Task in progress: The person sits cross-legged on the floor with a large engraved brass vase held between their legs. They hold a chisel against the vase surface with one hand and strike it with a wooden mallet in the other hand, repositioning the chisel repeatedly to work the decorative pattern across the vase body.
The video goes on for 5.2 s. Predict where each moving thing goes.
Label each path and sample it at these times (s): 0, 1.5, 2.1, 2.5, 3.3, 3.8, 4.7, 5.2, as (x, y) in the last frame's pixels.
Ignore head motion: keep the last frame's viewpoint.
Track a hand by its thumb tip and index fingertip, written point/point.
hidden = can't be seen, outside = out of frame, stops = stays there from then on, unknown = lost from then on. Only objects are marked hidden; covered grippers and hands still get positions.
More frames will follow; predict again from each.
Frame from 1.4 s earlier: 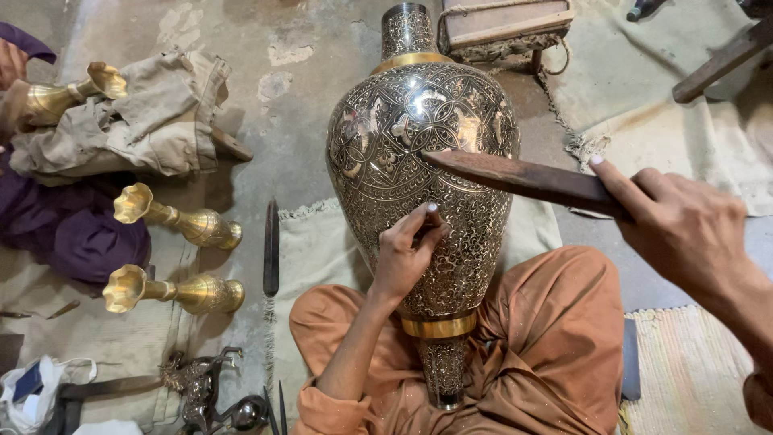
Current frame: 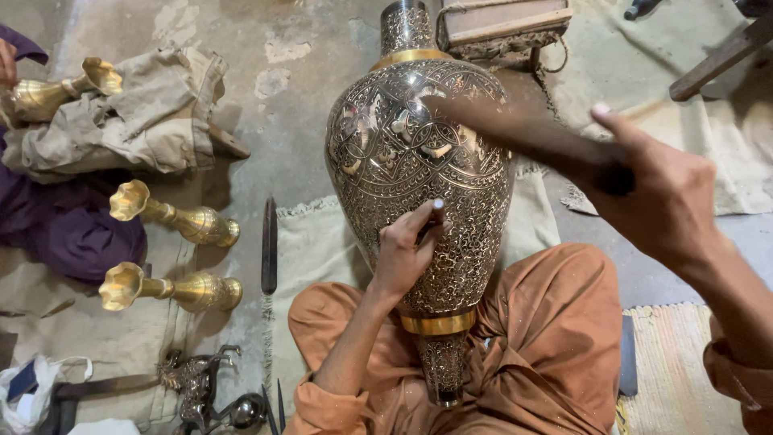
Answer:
dark wooden mallet stick: (537, 140) (499, 181) (492, 196) (607, 155) (511, 202) (533, 203) (590, 221) (583, 192)
small metal chisel: (435, 214) (441, 212) (441, 215) (447, 212) (446, 218) (433, 216) (422, 204) (455, 223)
left hand: (443, 227)/(440, 201) (443, 225)/(443, 202) (447, 228)/(451, 211) (447, 230)/(454, 200) (445, 227)/(454, 196) (445, 230)/(444, 211) (435, 225)/(432, 189) (451, 237)/(465, 212)
right hand: (565, 180)/(581, 141) (575, 190)/(560, 150) (565, 204)/(564, 167) (570, 196)/(597, 172) (580, 213)/(574, 186) (600, 231)/(590, 191) (607, 275)/(628, 239) (603, 255)/(631, 219)

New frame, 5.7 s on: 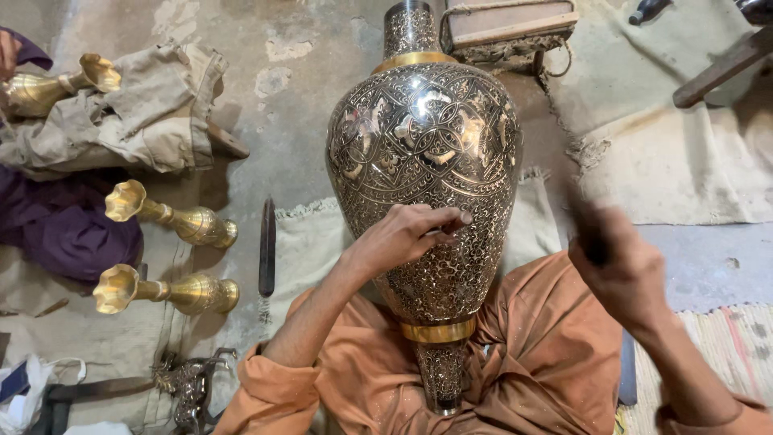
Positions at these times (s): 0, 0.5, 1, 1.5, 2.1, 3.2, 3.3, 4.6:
dark wooden mallet stick: (581, 214) (552, 202) (553, 169) (548, 153) (505, 186) (512, 194) (494, 197) (510, 202)
small metal chisel: (455, 222) (441, 210) (436, 208) (438, 208) (440, 207) (447, 207) (445, 214) (452, 214)
left hand: (454, 240)/(469, 220) (450, 225)/(453, 203) (445, 219)/(445, 201) (447, 221)/(443, 204) (443, 218)/(444, 205) (447, 219)/(454, 200) (448, 222)/(454, 200) (446, 226)/(461, 203)
right hand: (571, 236)/(606, 205) (609, 247)/(610, 207) (612, 203)/(623, 158) (570, 204)/(589, 143) (575, 209)/(576, 155) (564, 224)/(563, 166) (562, 230)/(560, 174) (569, 224)/(587, 180)

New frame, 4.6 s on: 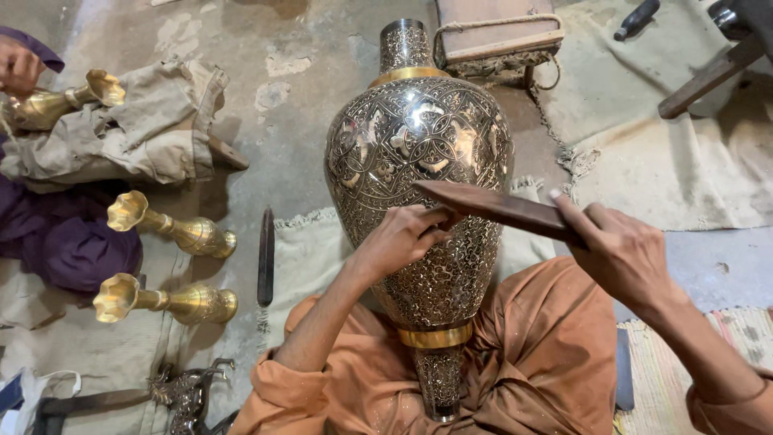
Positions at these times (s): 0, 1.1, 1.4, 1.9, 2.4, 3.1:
dark wooden mallet stick: (505, 210) (677, 139) (683, 143) (521, 207) (552, 230) (534, 206)
left hand: (442, 234)/(457, 212) (447, 236)/(465, 208) (444, 238)/(467, 212) (446, 237)/(467, 214) (447, 234)/(468, 224) (445, 232)/(459, 207)
right hand: (563, 232)/(578, 188) (576, 222)/(611, 193) (574, 223)/(610, 192) (564, 237)/(577, 204) (559, 250)/(581, 223) (573, 245)/(592, 210)

